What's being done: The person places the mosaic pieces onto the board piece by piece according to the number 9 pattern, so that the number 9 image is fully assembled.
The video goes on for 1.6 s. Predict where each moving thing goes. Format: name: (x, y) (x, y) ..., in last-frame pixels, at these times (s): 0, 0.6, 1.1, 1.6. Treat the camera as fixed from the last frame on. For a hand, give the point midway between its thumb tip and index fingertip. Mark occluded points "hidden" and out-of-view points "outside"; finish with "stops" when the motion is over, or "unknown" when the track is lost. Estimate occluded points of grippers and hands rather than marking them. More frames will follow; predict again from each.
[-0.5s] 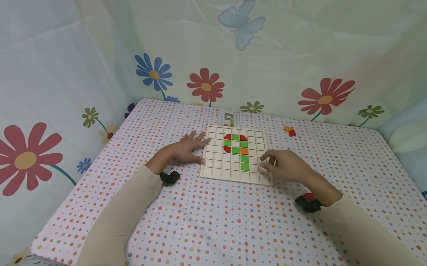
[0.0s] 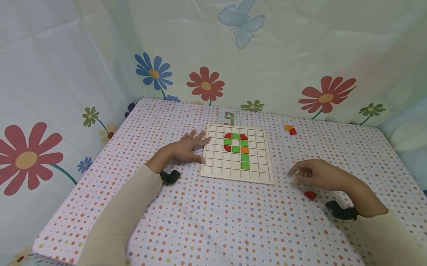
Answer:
red quarter-circle mosaic piece: (310, 195) (307, 195) (289, 179) (288, 179)
right hand: (301, 179) (321, 196) (305, 187) (301, 184)

